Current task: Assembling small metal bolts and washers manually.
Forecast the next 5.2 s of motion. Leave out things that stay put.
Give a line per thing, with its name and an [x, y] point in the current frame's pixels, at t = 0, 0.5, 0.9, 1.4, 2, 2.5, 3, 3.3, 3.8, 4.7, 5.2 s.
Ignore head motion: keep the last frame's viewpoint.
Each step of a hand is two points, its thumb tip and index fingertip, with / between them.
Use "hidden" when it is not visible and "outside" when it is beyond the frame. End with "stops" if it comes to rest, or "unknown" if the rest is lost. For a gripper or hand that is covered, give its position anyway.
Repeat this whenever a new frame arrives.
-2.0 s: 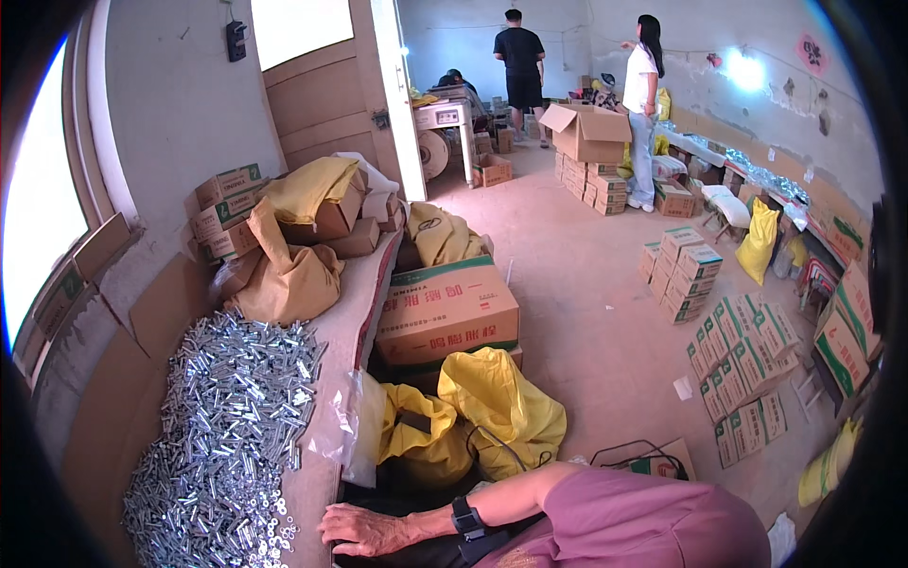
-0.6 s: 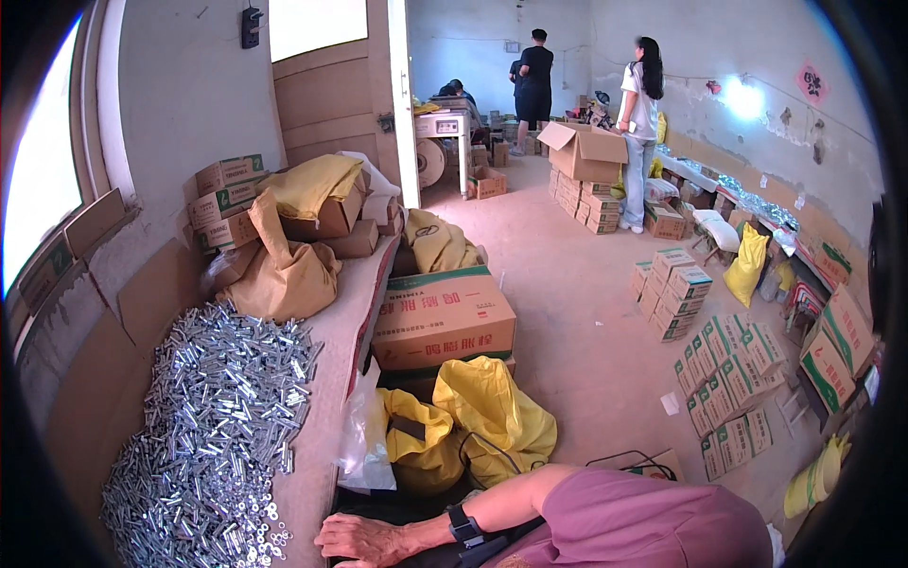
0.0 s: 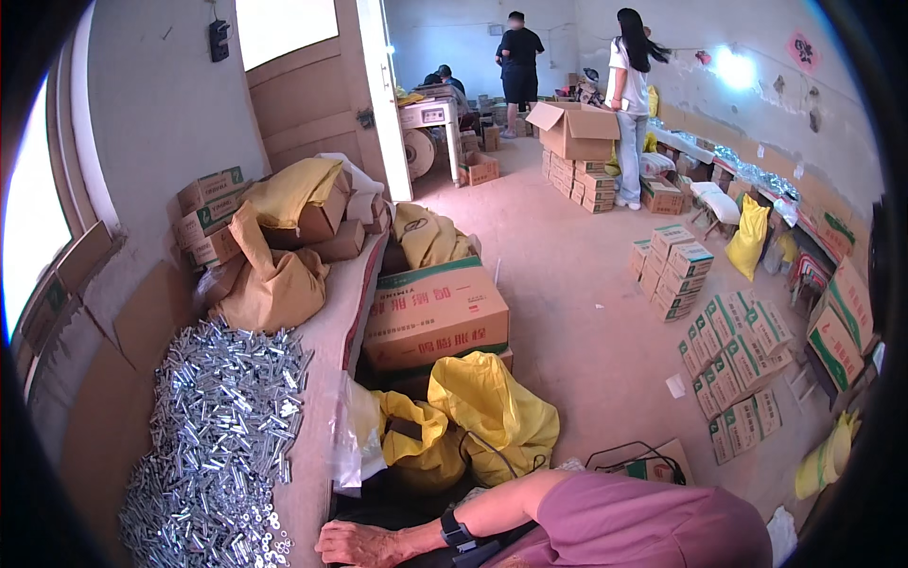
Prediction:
metal anchor sleeve: hidden hidden hidden hidden hidden hidden hidden hidden [299, 565] outside outside
right hand: outside/[336, 564] outside/[340, 567] [328, 564]/[318, 557] [283, 565]/[267, 556] [260, 551]/[257, 552] [250, 555]/[247, 554] [261, 558]/[254, 557] [252, 553]/[247, 551] [295, 560]/[285, 553] [297, 553]/[284, 551] [287, 553]/[284, 548]

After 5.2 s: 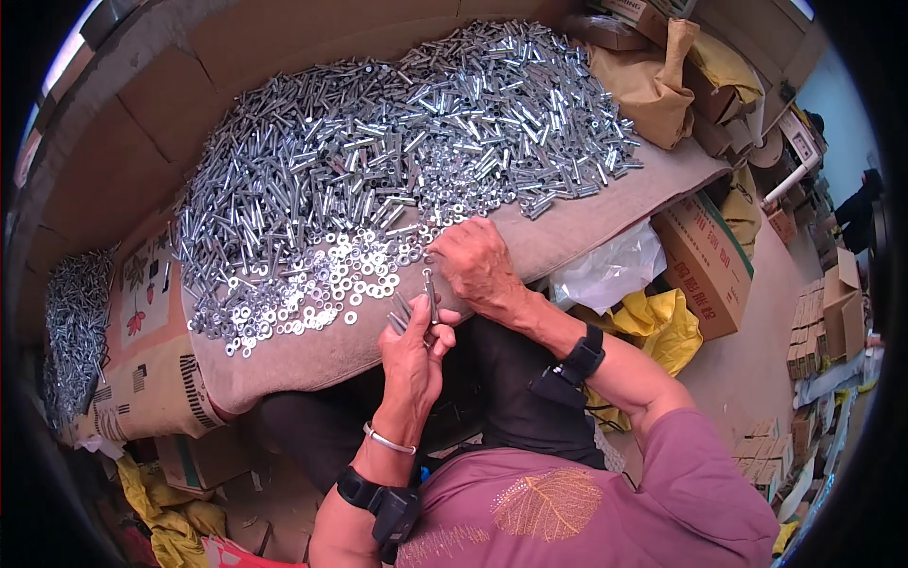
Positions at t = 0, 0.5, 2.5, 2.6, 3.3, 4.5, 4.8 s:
bunch of steel bolts: [403, 315] [409, 322] [419, 361] [411, 361] [374, 347] [366, 358] [378, 353]
left hand: [421, 300]/[433, 300] [430, 307]/[439, 307] [438, 349]/[438, 344] [427, 346]/[429, 341] [392, 337]/[406, 330] [383, 342]/[388, 332] [398, 342]/[403, 334]
right hand: [441, 262]/[442, 255] [442, 297]/[442, 284] [409, 295]/[399, 306] [410, 298]/[394, 307] [399, 305]/[401, 312] [407, 237]/[407, 228] [453, 290]/[444, 280]

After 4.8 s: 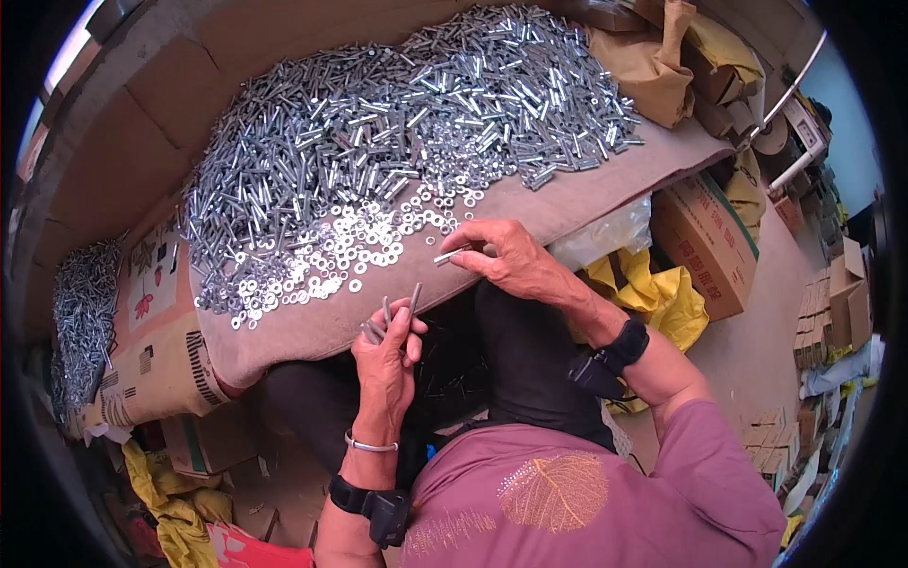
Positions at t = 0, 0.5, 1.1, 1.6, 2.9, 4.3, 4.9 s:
bunch of steel bolts: [383, 322] [402, 334] [375, 331] [366, 302] [416, 294] [409, 300] [425, 334]
metal anchor sleeve: [447, 257] [437, 305] [399, 310] [392, 283] [447, 277] [439, 291] [439, 311]
left hand: [402, 310]/[407, 304] [422, 321]/[439, 316] [389, 316]/[402, 310] [381, 279]/[392, 280] [438, 277]/[448, 279] [423, 287]/[444, 298] [439, 313]/[440, 304]
right hand: [456, 258]/[448, 248] [438, 315]/[428, 296] [404, 244]/[397, 238] [394, 233]/[394, 229] [453, 252]/[456, 251] [454, 261]/[447, 255] [424, 251]/[412, 267]

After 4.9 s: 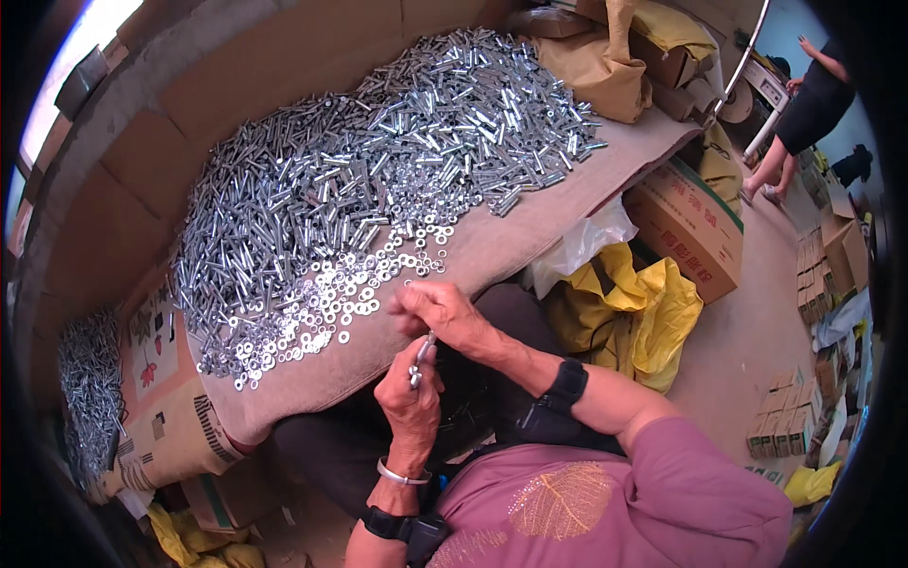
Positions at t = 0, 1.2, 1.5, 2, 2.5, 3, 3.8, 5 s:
bunch of steel bolts: [416, 372] [373, 362] [375, 365] [398, 363] [396, 369] [383, 358] [395, 355] [394, 345]
metal anchor sleeve: hidden hidden [372, 239] [438, 310] [423, 337] [403, 327] [420, 334] [423, 318]
left hand: [426, 350]/[426, 341] [385, 346]/[396, 339] [389, 344]/[394, 336] [419, 345]/[422, 338] [416, 350]/[427, 340] [393, 332]/[405, 324] [410, 330]/[424, 327] [416, 318]/[424, 315]
right hand: [402, 294]/[394, 309] [381, 239]/[378, 235] [386, 242]/[386, 235] [454, 298]/[446, 294] [422, 311]/[416, 297] [407, 270]/[401, 264] [433, 326]/[422, 308] [425, 293]/[422, 292]

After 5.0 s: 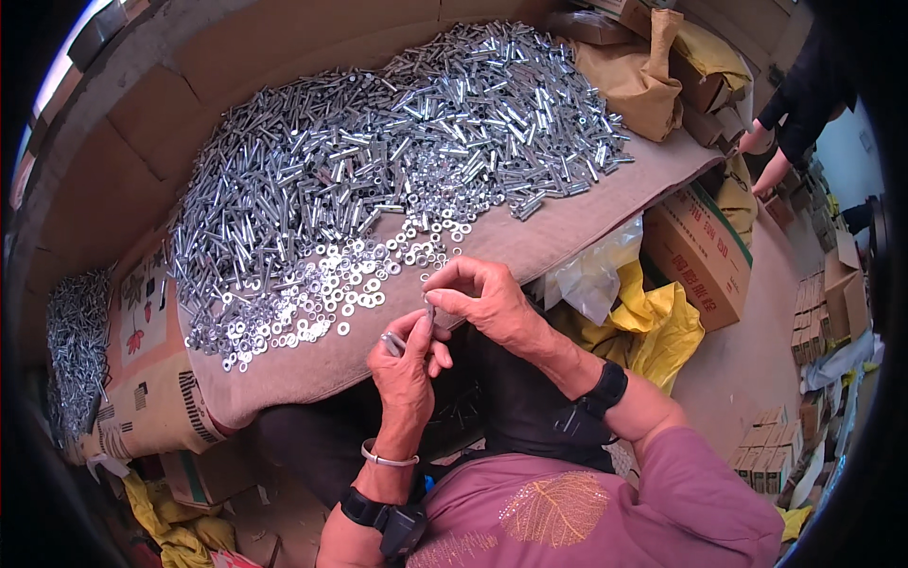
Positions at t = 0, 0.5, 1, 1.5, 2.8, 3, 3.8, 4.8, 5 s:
bunch of steel bolts: [396, 344] hidden hidden hidden hidden hidden hidden [416, 336] [406, 332]
left hand: [423, 318]/[430, 314] [377, 313]/[384, 307] [433, 294]/[448, 290] [462, 322]/[481, 318] [426, 350]/[433, 347] [435, 356]/[439, 350] [439, 385]/[442, 372] [425, 327]/[434, 323] [416, 323]/[426, 316]
right hand: [436, 293]/[433, 291] [391, 261]/[387, 260] [453, 263]/[456, 258] [486, 267]/[479, 270] [440, 322]/[448, 318] [430, 313]/[450, 314] [401, 375]/[400, 366] [471, 260]/[466, 254] [455, 222]/[453, 220]

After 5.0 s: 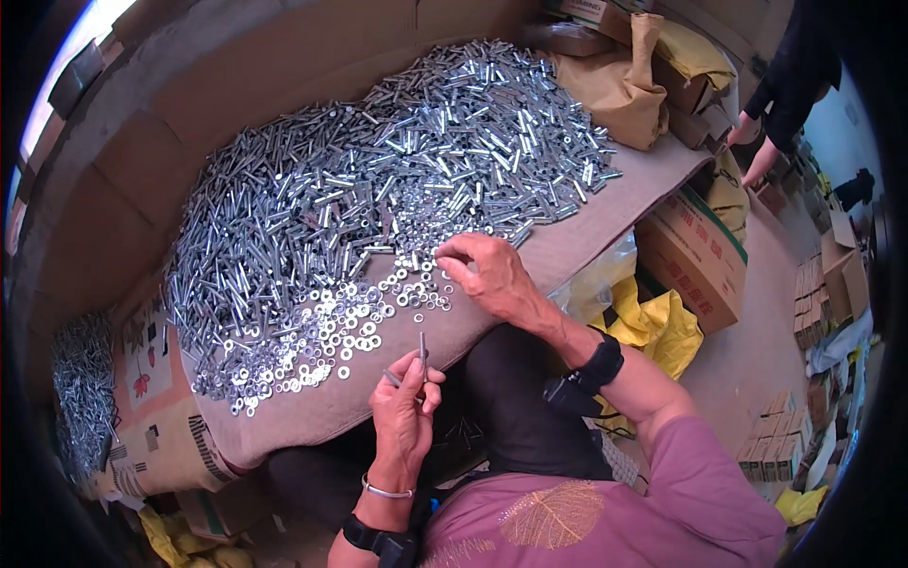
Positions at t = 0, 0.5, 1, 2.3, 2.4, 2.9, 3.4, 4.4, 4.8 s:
bunch of steel bolts: [406, 371] [384, 380] [379, 396] [407, 401] [402, 396] [396, 378] [405, 391] [407, 384] [396, 380]
metal anchor sleeve: hidden hidden hidden [427, 387] [423, 380] [419, 360] [431, 375] [434, 360] [421, 358]
left hand: [414, 362]/[424, 354] [390, 373]/[398, 363] [386, 387]/[393, 376] [416, 386]/[430, 377] [412, 382]/[426, 373] [407, 360]/[418, 356] [420, 374]/[433, 369] [429, 363]/[435, 357] [410, 361]/[420, 357]
right hand: [445, 263]/[443, 259] [383, 246]/[385, 244] [377, 239]/[381, 237] [438, 373]/[426, 358] [430, 347]/[422, 333] [418, 306]/[419, 301] [442, 368]/[434, 353] [440, 338]/[435, 336] [447, 309]/[442, 295]

